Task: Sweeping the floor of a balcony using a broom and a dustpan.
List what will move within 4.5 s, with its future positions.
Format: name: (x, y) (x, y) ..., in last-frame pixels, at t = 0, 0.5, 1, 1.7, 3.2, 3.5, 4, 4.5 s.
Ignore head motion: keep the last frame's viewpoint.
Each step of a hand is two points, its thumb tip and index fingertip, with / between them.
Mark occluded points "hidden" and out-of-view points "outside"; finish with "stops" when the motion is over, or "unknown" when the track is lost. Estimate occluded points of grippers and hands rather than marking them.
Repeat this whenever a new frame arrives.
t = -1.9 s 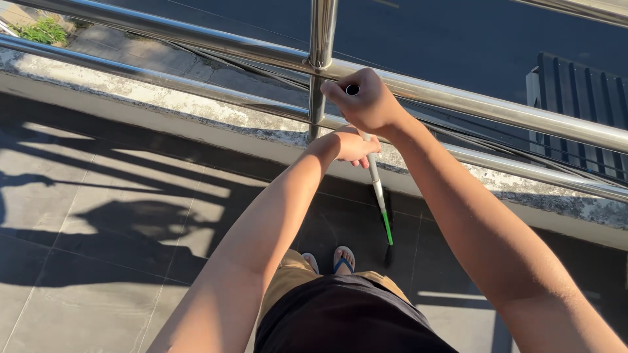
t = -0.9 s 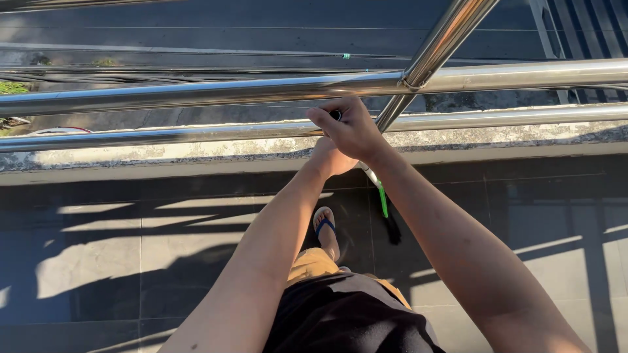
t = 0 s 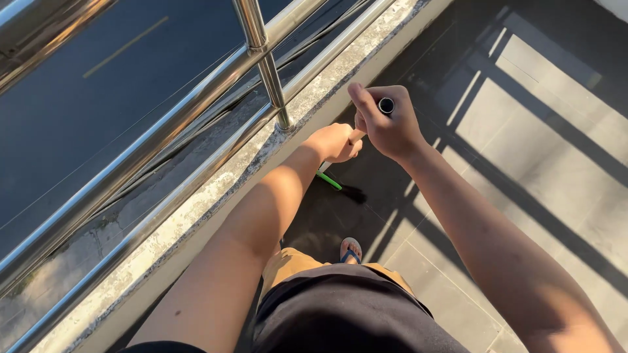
green broom with metal handle: (326, 169) (321, 130) (262, 200) (227, 242) (70, 319) (193, 330) (299, 348) (160, 310)
left hand: (360, 145)/(353, 149) (321, 158)/(324, 156) (271, 197)/(272, 193) (247, 229)/(254, 221) (145, 301)/(153, 286) (252, 299)/(256, 278) (300, 281)/(306, 273) (191, 268)/(195, 263)
right hand: (351, 86)/(364, 121) (284, 126)/(289, 142) (213, 186)/(217, 195) (135, 257)/(156, 263) outside (101, 285)/(127, 295) (210, 298)/(222, 311) (63, 287)/(85, 301)

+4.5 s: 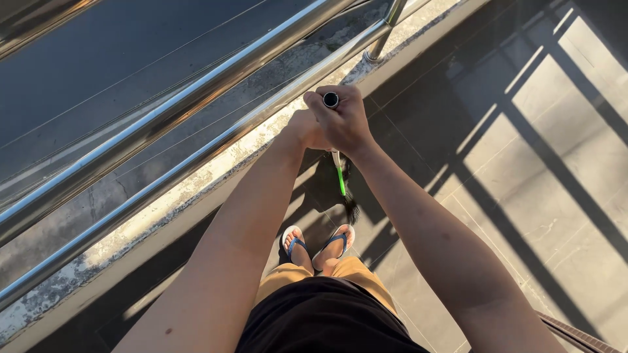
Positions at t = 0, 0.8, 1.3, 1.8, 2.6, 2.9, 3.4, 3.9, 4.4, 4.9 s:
green broom with metal handle: (337, 159) (332, 121) (395, 87) (307, 150) (267, 185) (311, 151) (249, 192) (112, 314) (90, 329) (220, 219)
left hand: (342, 140)/(340, 139) (339, 90)/(328, 105) (384, 76)/(381, 67) (284, 136)/(274, 138) (259, 157)/(261, 164) (301, 132)/(303, 135) (238, 172)/(244, 177) (114, 279)/(123, 283) (99, 278)/(108, 277) (212, 192)/(213, 191)
right hand: (307, 94)/(316, 115) (257, 14)/(288, 53) (357, 58)/(361, 66) (237, 151)/(260, 153) (139, 166)/(190, 172) (230, 143)/(249, 147) (151, 193)/(180, 197) outside/(11, 346) outside (89, 240)/(126, 238)

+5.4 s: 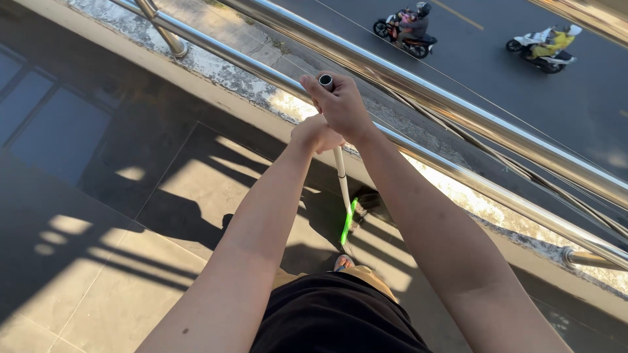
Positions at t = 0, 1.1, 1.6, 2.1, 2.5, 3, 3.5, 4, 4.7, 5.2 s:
green broom with metal handle: (339, 163) (114, 18) (271, 105) (343, 171) (245, 96) (121, 24) (180, 48) (106, 26) outside outside
left hand: (341, 140)/(339, 135) (147, 35)/(149, 40) (297, 82)/(302, 89) (352, 156)/(352, 146) (268, 79)/(273, 69) (166, 21)/(166, 22) (209, 45)/(211, 47) (145, 31)/(147, 32) outside outside
right hand: (303, 79)/(318, 103) outside outside (301, 91)/(317, 118) outside/(209, 17) outside outside outside outside outside

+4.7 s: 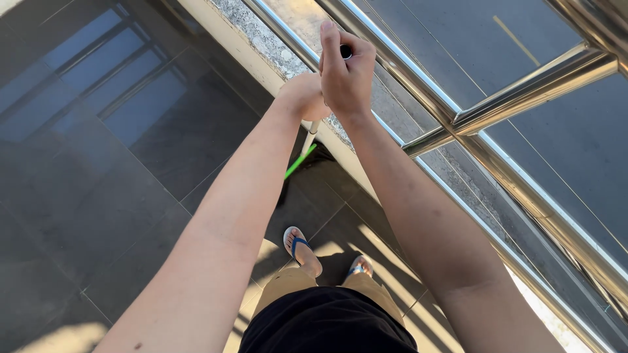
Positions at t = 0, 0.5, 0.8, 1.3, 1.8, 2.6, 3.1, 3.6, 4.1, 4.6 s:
green broom with metal handle: (314, 127) (378, 143) (392, 162) (325, 118) (346, 110) outside (260, 11) (227, 7) outside outside
left hand: (334, 103)/(331, 100) (385, 122)/(382, 121) (392, 145)/(394, 145) (341, 100)/(342, 94) (368, 105)/(363, 105) (226, 8)/(219, 22) (276, 29)/(268, 41) outside/(246, 3) (32, 57)/(39, 70) outside
right hand: (329, 23)/(327, 69) outside/(400, 41) (413, 39)/(406, 80) outside/(337, 39) outside/(382, 20) outside outside outside outside outside

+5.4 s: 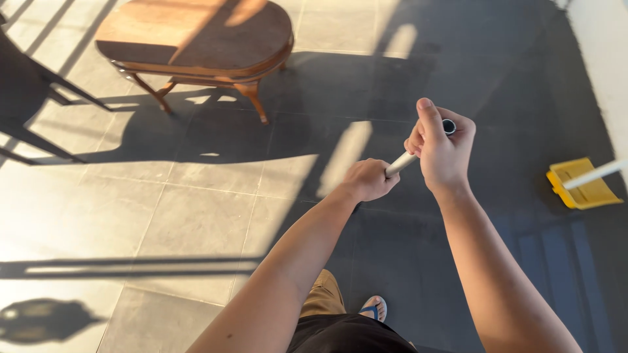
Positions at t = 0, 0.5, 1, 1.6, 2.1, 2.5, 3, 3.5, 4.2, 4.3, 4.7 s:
green broom with metal handle: (390, 171) (348, 86) (415, 26) (618, 2) outside outside outside outside outside outside outside
yellow dustpan with white handle: (583, 183) (583, 183) (583, 183) (583, 183) (583, 183) outside outside outside outside outside (613, 163)
left hand: (396, 175)/(389, 184) (355, 103)/(352, 107) (413, 53)/(406, 59) (594, 33)/(578, 41) outside outside outside outside outside outside outside
right hand: (424, 98)/(428, 141) (362, 14)/(370, 52) outside outside outside outside outside outside outside outside (618, 187)/(591, 200)

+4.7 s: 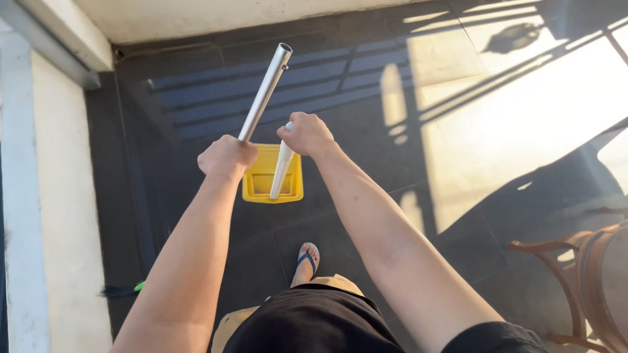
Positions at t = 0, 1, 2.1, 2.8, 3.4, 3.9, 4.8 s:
green broom with metal handle: (241, 140) outside outside outside outside outside outside
yellow dustpan with white handle: (272, 174) (332, 83) (319, 9) outside (318, 1) stops
left hand: (245, 151)/(241, 155) outside outside outside outside outside outside
right hand: (281, 130)/(291, 124) outside outside outside outside outside outside

